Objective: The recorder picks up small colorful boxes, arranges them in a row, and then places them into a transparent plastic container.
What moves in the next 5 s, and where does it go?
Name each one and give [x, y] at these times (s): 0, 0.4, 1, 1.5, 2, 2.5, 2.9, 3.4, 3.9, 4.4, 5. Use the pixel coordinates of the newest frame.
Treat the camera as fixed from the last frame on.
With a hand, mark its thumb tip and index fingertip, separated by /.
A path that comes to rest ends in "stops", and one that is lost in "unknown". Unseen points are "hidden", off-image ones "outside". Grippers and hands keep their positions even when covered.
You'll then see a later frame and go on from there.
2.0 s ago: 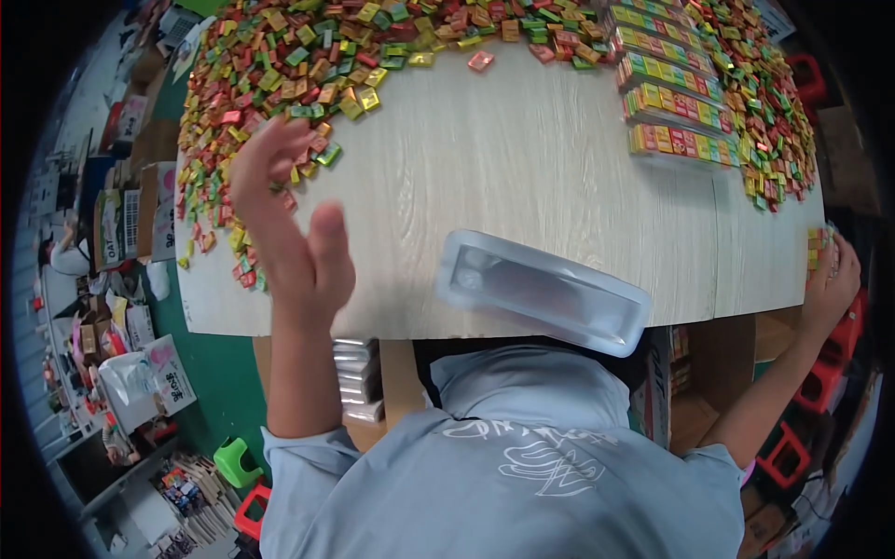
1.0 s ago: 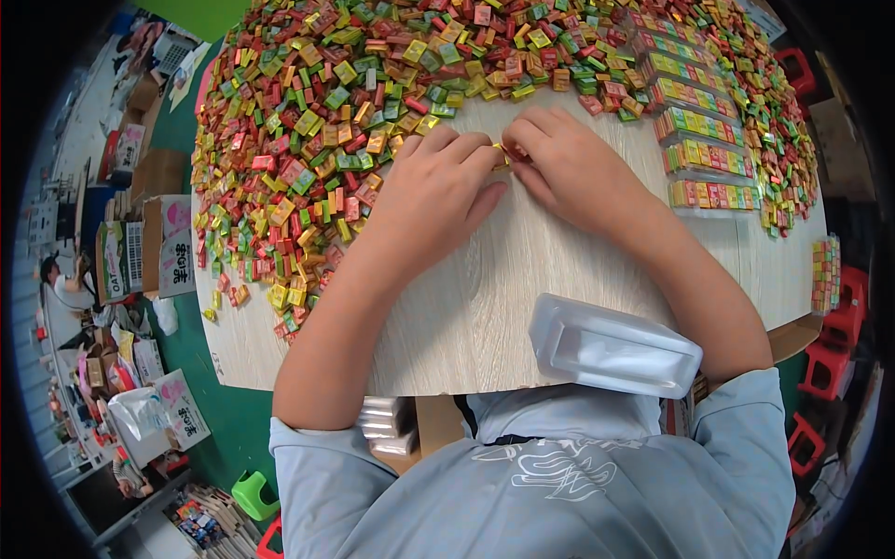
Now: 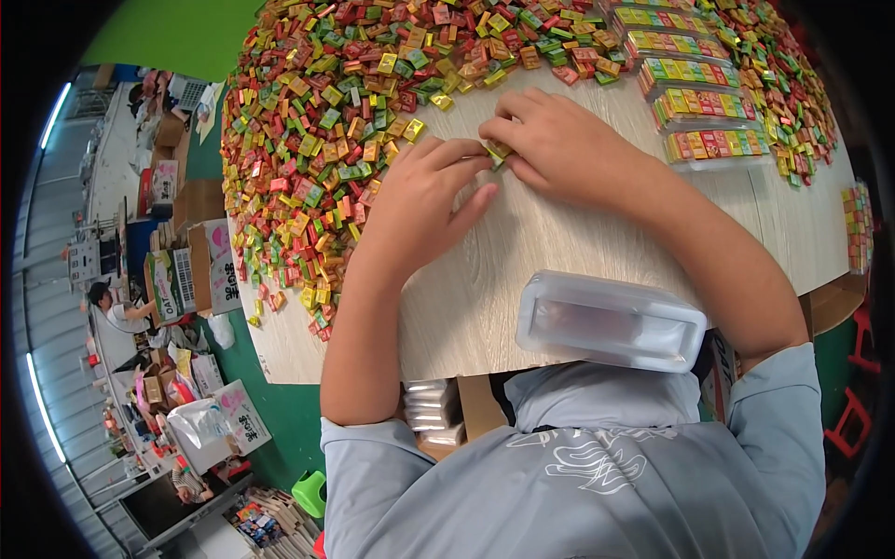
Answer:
small green box: hidden [490, 161] [487, 160] [487, 159] [487, 160] [498, 167] [498, 170] [490, 180] stops
small yellow box: hidden hidden hidden hidden [469, 184] [487, 178] [487, 178] [480, 183] stops
small yellow box: hidden [504, 153] [502, 154] [501, 155] [503, 154] [515, 155] [514, 163] [507, 171] stops
small orange box: hidden hidden hidden hidden [440, 172] [451, 181] [460, 188] stops
left hand: [486, 188]/[480, 166] [429, 163]/[420, 141] [394, 167]/[375, 140] [402, 173]/[390, 157] [462, 184]/[431, 174] [451, 177]/[439, 165] [469, 192]/[470, 150] [479, 195]/[479, 145] [436, 148]/[415, 116] [473, 152]/[456, 113] [453, 161]/[437, 146]
right hand: [512, 157]/[496, 134] [507, 171]/[495, 145] [505, 169]/[494, 144] [504, 169]/[493, 143] [506, 169]/[493, 142] [521, 171]/[505, 146] [520, 174]/[506, 149] [511, 184]/[499, 156] [507, 176]/[498, 148] [503, 175]/[496, 149] [496, 132]/[477, 102]

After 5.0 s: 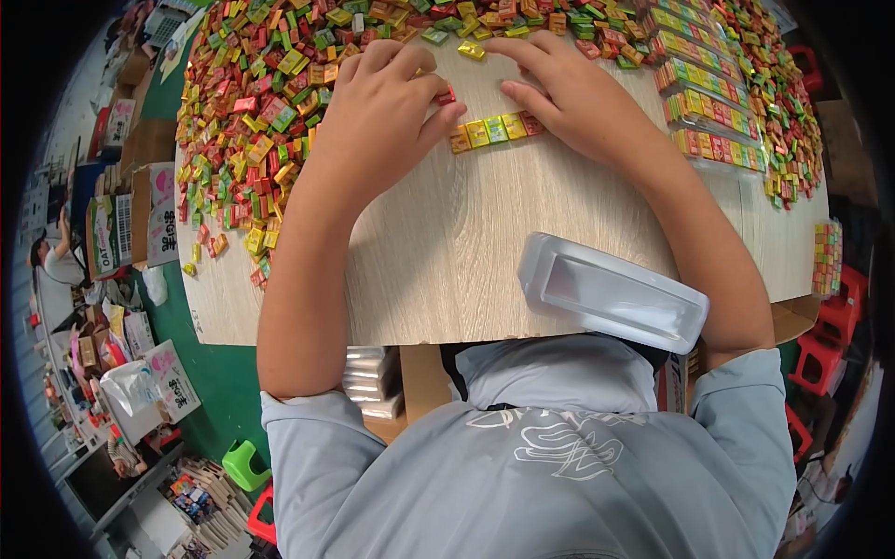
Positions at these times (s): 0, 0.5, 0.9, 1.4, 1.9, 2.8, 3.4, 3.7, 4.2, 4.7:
stack of clear plastic trays: [613, 292] [613, 292] [613, 292] [613, 292] [613, 292] [613, 292] [613, 292] [613, 292] [615, 290] [586, 293]
small green box: [495, 129] [495, 129] [495, 129] [494, 129] [492, 131] [583, 154] [635, 297] [618, 289] [642, 288] [642, 295]
small yellow box: [477, 133] [477, 133] [477, 133] [474, 133] [474, 134] [549, 150] [609, 288] [591, 283] [612, 281] [613, 287]
small yellow box: [513, 126] [513, 126] [513, 126] [511, 126] [509, 129] [602, 157] [648, 302] [636, 292] [655, 291] [647, 303]
small pink box: [531, 123] [531, 123] [531, 123] [530, 126] [528, 129] [610, 222] [668, 312] [660, 293] [677, 301] hidden
small orange box: [459, 138] [459, 138] [459, 138] [457, 137] [457, 138] [527, 156] [593, 291] [571, 278] [595, 278] [599, 286]
small red box: [445, 95] [427, 142] [437, 146] [437, 144] [439, 145] hidden hidden [536, 272] [558, 270] [573, 282]
small yellow box: [473, 50] [532, 72] [544, 127] [545, 125] hidden hidden [670, 319] [674, 289] [673, 305] hidden
left hand: [452, 106]/[436, 87] [420, 134]/[407, 126] [437, 142]/[419, 131] [458, 157]/[456, 122] [474, 155]/[464, 122] [530, 169]/[538, 121] [573, 311]/[604, 256] [569, 323]/[569, 284] [565, 312]/[531, 213] [548, 315]/[494, 202]
right hand: [505, 86]/[490, 53] [540, 69]/[538, 61] [559, 107]/[561, 113] [538, 137]/[520, 105] [517, 150]/[519, 119] [596, 182]/[619, 145] [647, 334]/[664, 284] [629, 343]/[652, 302] [640, 319]/[679, 258] [616, 333]/[642, 289]

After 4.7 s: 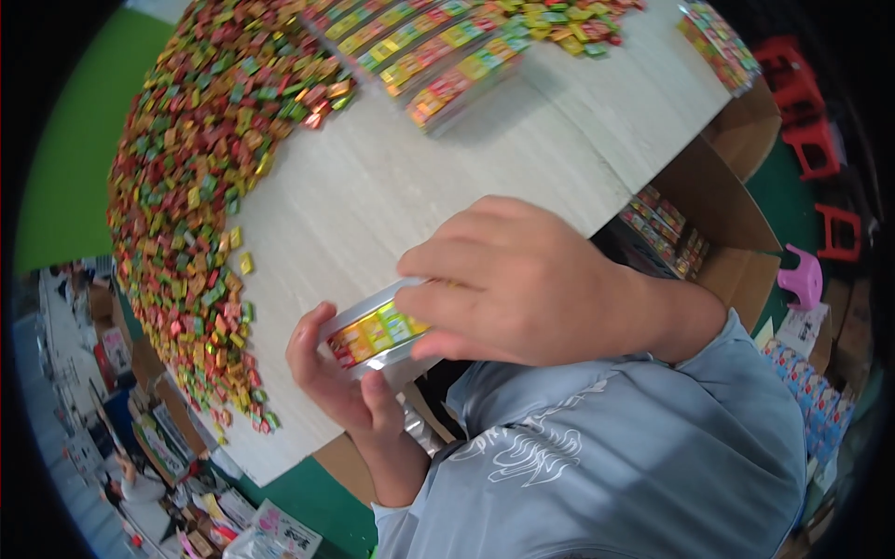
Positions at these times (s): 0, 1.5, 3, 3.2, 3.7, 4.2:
stack of clear plastic trays: [392, 335] [417, 313] stops
clear plastic tray: [394, 321] [685, 63] [700, 60] stops
small green box: [396, 323] [684, 62] hidden hidden hidden hidden
small red box: [341, 351] [665, 42] hidden hidden hidden hidden
left hand: [374, 371]/[297, 319] [398, 149]/[411, 100] [402, 142]/[353, 126] [428, 153]/[373, 147] [440, 151]/[373, 134] [260, 138]/[214, 120]
right hand: [439, 348]/[422, 303] [691, 82]/[705, 81] [502, 99]/[487, 11] [502, 101]/[484, 15] [505, 97]/[479, 12] [523, 86]/[505, 9]

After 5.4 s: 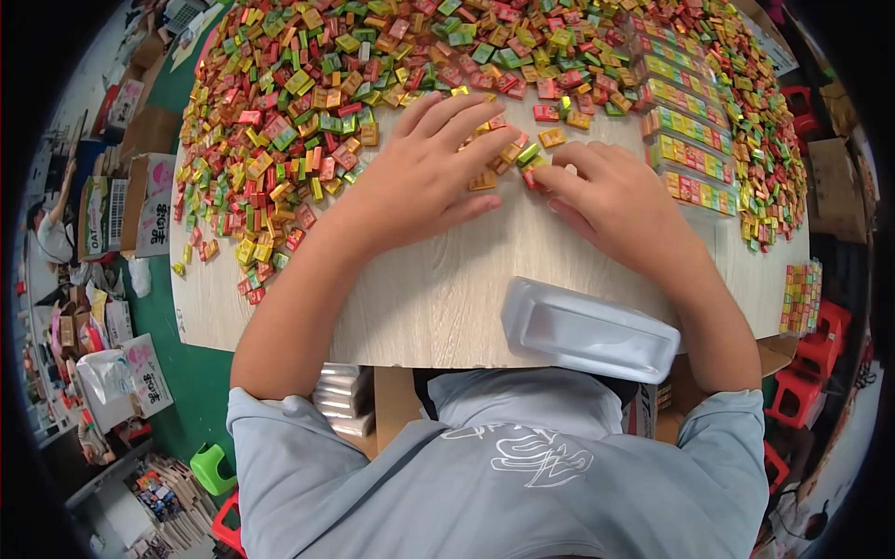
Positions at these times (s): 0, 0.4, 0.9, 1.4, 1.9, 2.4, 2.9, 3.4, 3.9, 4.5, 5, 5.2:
small red box: [533, 176] [546, 190] [544, 176] [549, 180] [557, 181] [559, 197] [556, 212] stops
small yellow box: [536, 162] [536, 162] [534, 162] [534, 166] [535, 178] [536, 197] [540, 205] [536, 217] stops
small green box: [527, 154] [527, 154] [527, 154] [528, 151] [529, 158] [536, 176] [532, 194] [526, 217] stops
small orange box: hidden hidden hidden hidden hidden hidden [503, 159] [503, 159] [490, 182] [486, 215] stops
small orange box: hidden hidden hidden hidden hidden hidden hidden hidden hidden hidden [444, 208] [459, 219]
left hand: [488, 198]/[520, 132] [485, 224]/[525, 169] [491, 217]/[526, 168] [494, 217]/[522, 165] [487, 219]/[517, 167] [488, 239]/[521, 185] [490, 255]/[518, 208] [486, 264]/[517, 210] [479, 219]/[493, 178] [459, 226]/[481, 201] [438, 222]/[445, 203] [450, 237]/[455, 213]
right hand: [561, 201]/[544, 177] [571, 213]/[556, 189] [559, 191]/[558, 172] [558, 189]/[560, 170] [561, 205]/[561, 171] [560, 210]/[553, 173] [559, 230]/[553, 192] [558, 241]/[549, 205] [558, 237]/[551, 202] [559, 192]/[553, 146] [589, 214]/[597, 209] [593, 230]/[600, 221]

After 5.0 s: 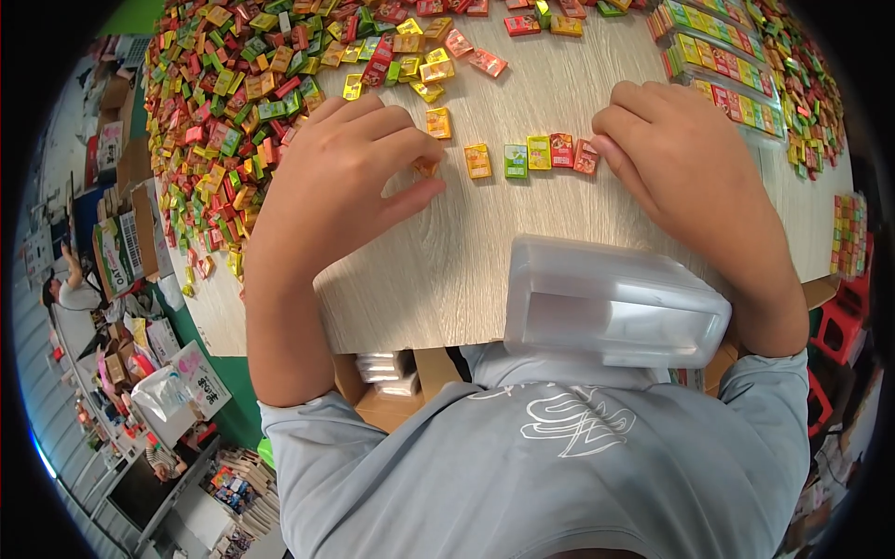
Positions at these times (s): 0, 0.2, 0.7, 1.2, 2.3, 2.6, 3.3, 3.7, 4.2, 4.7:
small red box: [562, 150] [562, 150] [562, 150] [562, 150] [562, 150] [562, 150] [558, 159] [548, 158] [581, 135] [644, 313]
small yellow box: [538, 152] [538, 152] [538, 152] [538, 152] [538, 152] [538, 152] [535, 155] [527, 156] [547, 131] [620, 306]
small green box: [516, 161] [516, 161] [516, 161] [516, 161] [510, 159] [512, 160] [518, 165] [513, 165] [544, 156] [628, 351]
small pink box: [586, 158] [585, 165] [585, 165] [573, 157] [576, 155] [576, 155] [578, 159] [591, 153] [614, 142] [670, 321]
small orange box: [478, 161] [478, 161] [478, 161] [476, 162] [481, 157] [483, 163] hidden hidden hidden [556, 292]
small orange box: [425, 164] [445, 173] [447, 170] [450, 171] [459, 164] hidden hidden hidden hidden [522, 302]
left hand: [423, 181]/[424, 159] [439, 196]/[438, 168] [443, 191]/[460, 151] [456, 190]/[476, 148] [478, 180]/[489, 137] [491, 185]/[499, 135] [508, 176]/[521, 137] [500, 174]/[512, 137] [501, 159]/[523, 107] [540, 315]/[604, 274]
right hand: [607, 143]/[616, 135] [614, 164]/[623, 150] [611, 201]/[614, 180] [591, 181]/[569, 126] [610, 149]/[581, 118] [590, 177]/[574, 125] [574, 177]/[564, 137] [566, 172]/[556, 138] [602, 162]/[603, 116] [653, 338]/[669, 298]

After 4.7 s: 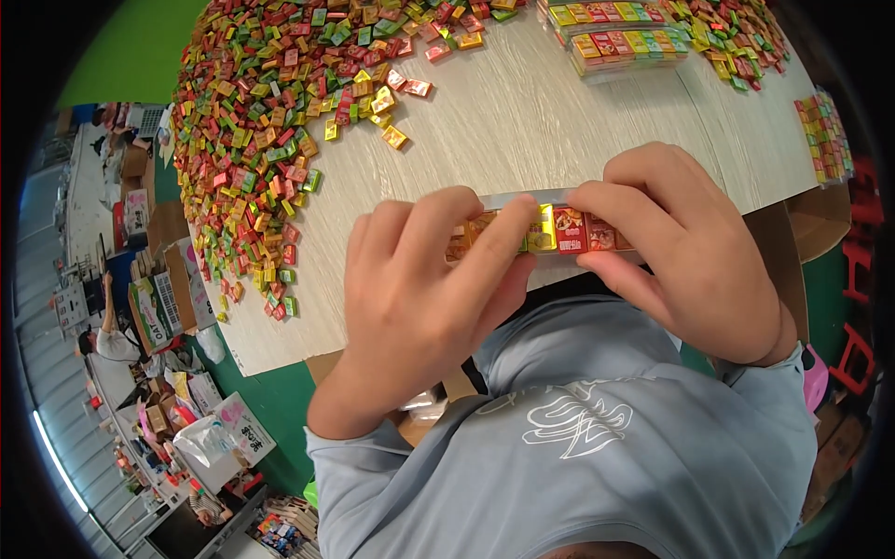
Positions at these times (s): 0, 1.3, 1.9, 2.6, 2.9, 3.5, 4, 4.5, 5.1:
stack of clear plastic trays: [545, 245] [545, 245] [545, 245] [545, 234] [509, 244] [538, 244] [547, 230] stops
clear plastic tray: [545, 229] [548, 224] [541, 221] [557, 214] [565, 218] [712, 178] [819, 144] [819, 137] [783, 109]
small red box: [569, 231] [572, 221] [561, 225] [571, 219] [553, 227] [690, 203] hidden hidden hidden
small yellow box: [543, 228] [546, 226] [532, 225] [540, 221] [524, 228] [664, 197] hidden hidden hidden
small green box: [526, 240] hidden [514, 221] [534, 210] [571, 208] [709, 175] hidden hidden hidden
small pink box: [600, 232] [599, 217] [591, 224] [599, 220] [581, 234] hidden hidden hidden hidden
small orange box: [482, 229] hidden [476, 227] [487, 223] [486, 226] [621, 184] hidden hidden hidden
small orange box: [457, 243] hidden [451, 228] [461, 225] [464, 229] [598, 177] hidden hidden hidden
left hand: [492, 265]/[518, 205] [577, 274]/[588, 228] [521, 263]/[472, 195] [502, 252]/[436, 177] [472, 264]/[405, 185] [484, 298]/[391, 185] [446, 295]/[406, 181] [392, 198]/[369, 162] [396, 151]/[390, 120]
right hand: [599, 260]/[577, 203] [634, 261]/[611, 211] [624, 267]/[608, 222] [589, 263]/[588, 185] [556, 266]/[563, 205] [686, 255]/[705, 214] [827, 175]/[833, 178] [819, 162]/[826, 158] [558, 108]/[530, 94]

